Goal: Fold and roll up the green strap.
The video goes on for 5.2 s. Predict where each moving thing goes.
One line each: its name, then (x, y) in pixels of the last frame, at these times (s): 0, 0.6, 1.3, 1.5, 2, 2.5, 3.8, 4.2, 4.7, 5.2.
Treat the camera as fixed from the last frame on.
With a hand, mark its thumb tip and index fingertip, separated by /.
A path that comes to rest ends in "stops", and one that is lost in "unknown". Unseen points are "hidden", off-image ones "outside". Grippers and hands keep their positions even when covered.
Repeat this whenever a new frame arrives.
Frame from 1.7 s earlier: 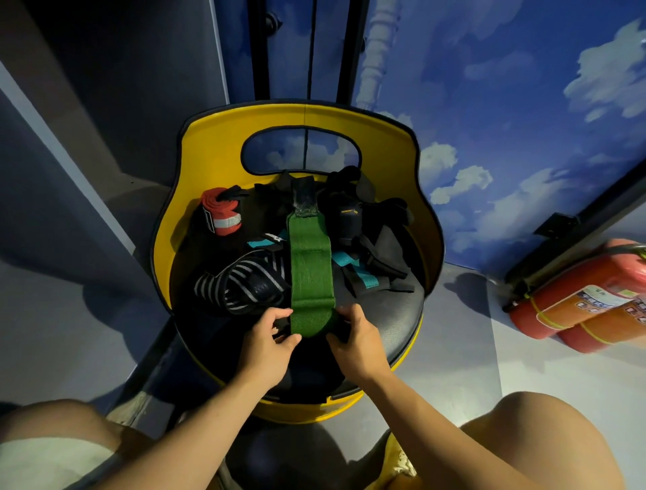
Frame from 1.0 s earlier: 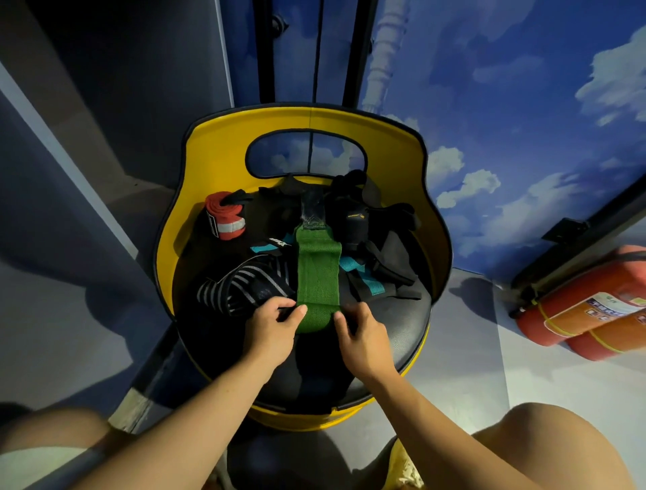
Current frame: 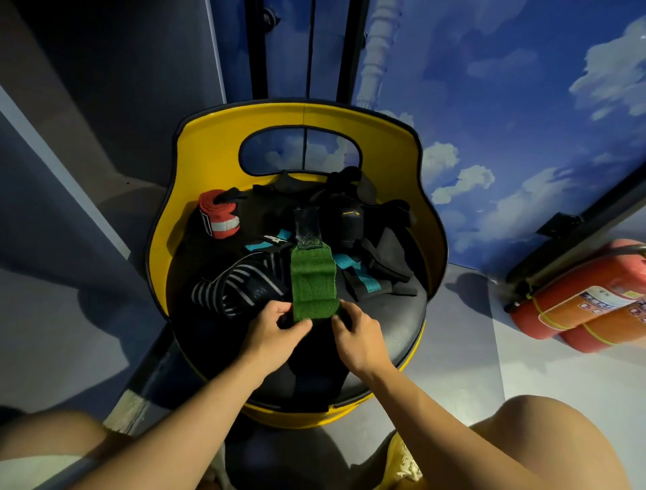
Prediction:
green wrist strap: (314, 286) (317, 294) (318, 309) (318, 309) (322, 266) (321, 249) (335, 266) (331, 263) (324, 254) (314, 241)
left hand: (307, 321)/(297, 309) (301, 298)/(290, 299) (306, 308)/(299, 323) (310, 293)/(294, 304) (306, 270)/(303, 258) (299, 275)/(300, 235) (316, 286)/(317, 240) (313, 283)/(313, 240) (309, 276)/(305, 237) (300, 269)/(296, 229)
right hand: (336, 316)/(333, 302) (334, 302)/(344, 309) (332, 305)/(348, 334) (330, 290)/(341, 324) (338, 264)/(342, 262) (342, 227)/(333, 226) (357, 212)/(360, 213) (353, 226)/(352, 204) (341, 231)/(338, 225) (330, 247)/(338, 246)

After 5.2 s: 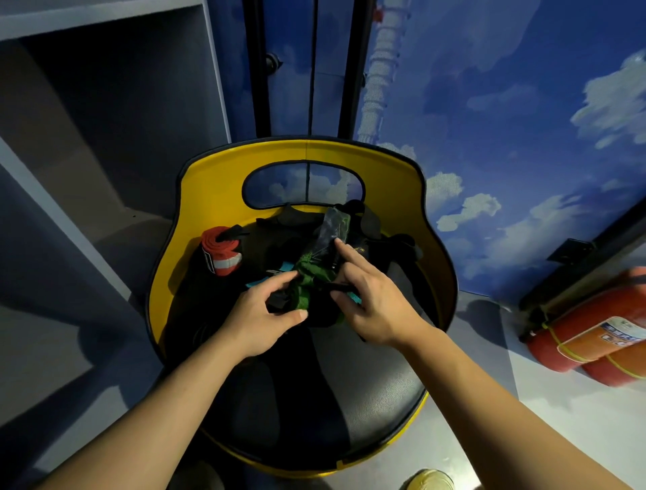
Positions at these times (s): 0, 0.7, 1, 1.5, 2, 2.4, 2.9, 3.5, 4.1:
green wrist strap: (318, 283) (303, 269) (292, 259) (288, 255) (304, 259) (315, 257) (327, 266) (335, 271) (340, 303)
left hand: (304, 311)/(299, 269) (291, 288)/(280, 258) (279, 270)/(268, 247) (263, 266)/(265, 251) (278, 264)/(284, 264) (289, 263)/(305, 264) (298, 275)/(307, 258) (317, 280)/(321, 268) (325, 314)/(322, 288)
right hand: (334, 290)/(343, 289) (334, 294)/(334, 289) (330, 287)/(324, 273) (328, 285)/(333, 273) (330, 281)/(339, 283) (334, 272)/(339, 277) (355, 270)/(337, 268) (334, 271)/(323, 265) (355, 242)/(349, 252)

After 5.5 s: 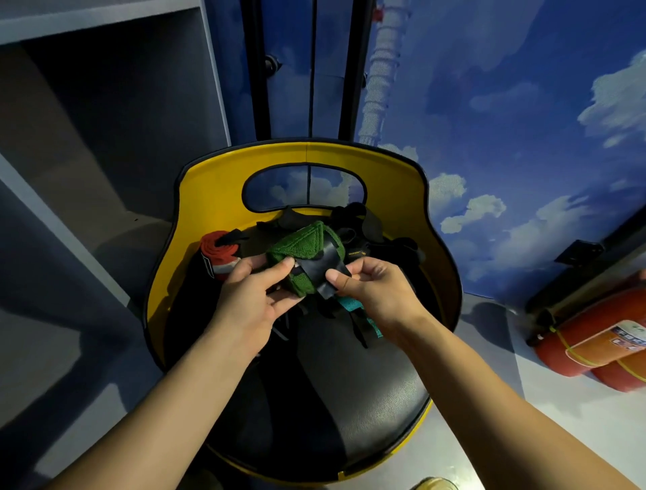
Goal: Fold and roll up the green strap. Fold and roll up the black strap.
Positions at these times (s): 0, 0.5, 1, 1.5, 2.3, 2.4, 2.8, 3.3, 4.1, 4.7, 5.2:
green wrist strap: (311, 260) (325, 269) (324, 268) (328, 276) (327, 335) (326, 336) (325, 331) (285, 278) (214, 271) stops
left hand: (289, 261)/(284, 252) (298, 268)/(320, 278) (316, 275)/(313, 258) (322, 294)/(312, 273) (321, 359)/(312, 329) (322, 357)/(309, 328) (319, 355)/(306, 317) (278, 308)/(261, 275) (212, 291)/(194, 271) (207, 299)/(187, 274) (219, 274)/(209, 258)
right hand: (324, 271)/(343, 279) (326, 258)/(320, 263) (328, 272)/(322, 264) (335, 291)/(337, 285) (326, 363)/(335, 323) (326, 364)/(335, 324) (328, 363)/(339, 317) (293, 308)/(310, 275) (223, 290)/(234, 262) (224, 292)/(232, 259) (248, 278)/(255, 253)

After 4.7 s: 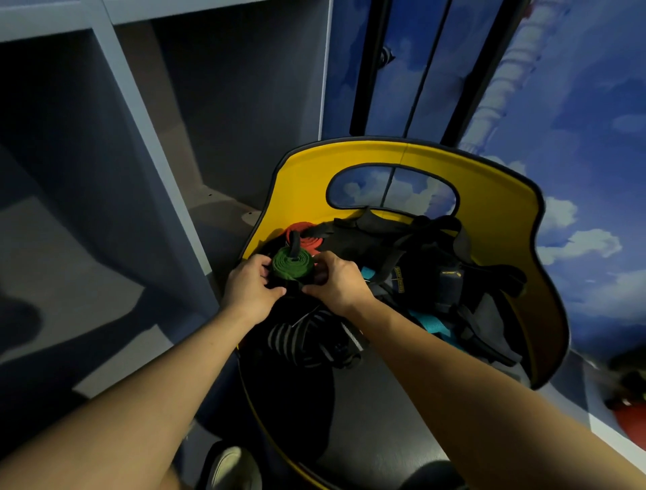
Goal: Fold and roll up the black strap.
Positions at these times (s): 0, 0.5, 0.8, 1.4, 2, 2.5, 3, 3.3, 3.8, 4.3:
black strap with gold logo: (444, 283) (444, 283) (444, 283) (445, 281) (438, 268) (468, 202) (471, 201) (532, 176) outside hidden
left hand: (285, 290)/(269, 261) (310, 270)/(302, 252) (365, 299)/(364, 297) (429, 287)/(417, 266) (410, 274)/(406, 265) (426, 208)/(434, 233) (469, 139)/(459, 124) (532, 129)/(542, 85) outside unknown
right hand: (304, 287)/(315, 254) (339, 280)/(347, 255) (405, 319)/(403, 314) (454, 289)/(461, 263) (458, 252)/(455, 248) (509, 165)/(515, 159) (503, 194)/(500, 184) outside/(555, 98) outside unknown

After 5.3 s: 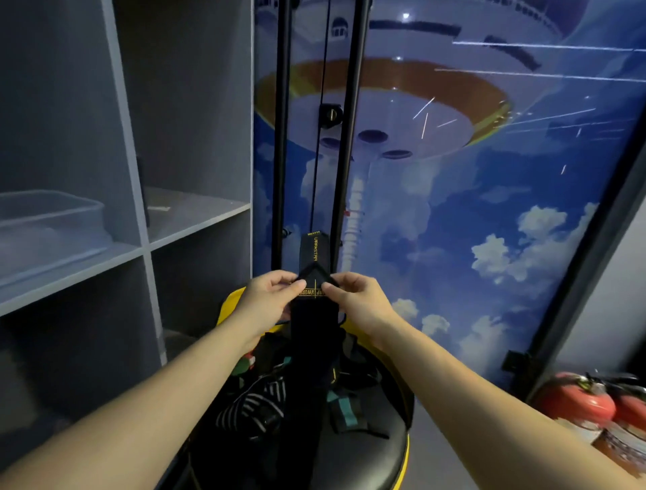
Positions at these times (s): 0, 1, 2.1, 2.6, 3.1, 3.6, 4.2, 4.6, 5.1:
black strap with gold logo: (313, 328) (301, 349) (303, 369) (302, 349) (292, 347) (297, 346) (296, 352) (295, 350) (292, 348)
black strap with gold logo: hidden (325, 353) (331, 365) (329, 349) (319, 339) (320, 340) (316, 329) (308, 324) (309, 331)
plain black strap: hidden hidden (353, 365) (345, 329) (335, 316) (337, 314) (301, 286) stops
left hand: (304, 282)/(303, 278) (297, 326)/(297, 323) (299, 345)/(297, 341) (296, 324)/(295, 320) (284, 319)/(283, 319) (289, 318)/(278, 309) (311, 303)/(306, 298) (308, 302)/(302, 295) (304, 304)/(300, 296)
right hand: (322, 285)/(320, 286) (333, 322)/(330, 325) (363, 366)/(357, 364) (356, 315)/(358, 312) (354, 307)/(356, 309) (352, 314)/(360, 320) (321, 302)/(323, 301) (311, 312)/(311, 304) (316, 298)/(321, 282)

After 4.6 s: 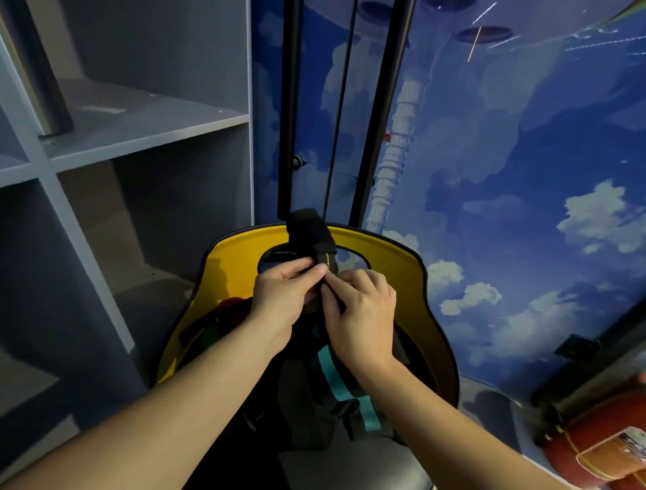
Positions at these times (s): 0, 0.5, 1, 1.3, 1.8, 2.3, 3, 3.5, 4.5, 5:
black strap with gold logo: (300, 338) (296, 334) (296, 336) (293, 337) (299, 263) (281, 275) (281, 314) (295, 214) (301, 150) (295, 115)
black strap with gold logo: (321, 298) (323, 309) (327, 316) (321, 319) (325, 303) (300, 326) (320, 294) (340, 256) (418, 126) (390, 111)
plain black strap: (311, 234) (317, 238) (313, 241) (319, 239) (347, 248) (364, 255) hidden hidden hidden hidden
left hand: (323, 268)/(314, 255) (317, 271)/(312, 257) (320, 272)/(317, 262) (317, 273)/(316, 267) (314, 281)/(315, 276) (292, 289)/(294, 285) (301, 243)/(300, 234) (304, 170)/(303, 160) (267, 30)/(253, 5) outside
right hand: (328, 285)/(328, 272) (336, 264)/(345, 239) (332, 252)/(333, 249) (342, 250)/(343, 249) (377, 240)/(375, 243) (401, 243)/(399, 252) (354, 262)/(349, 267) (328, 224)/(340, 205) outside outside

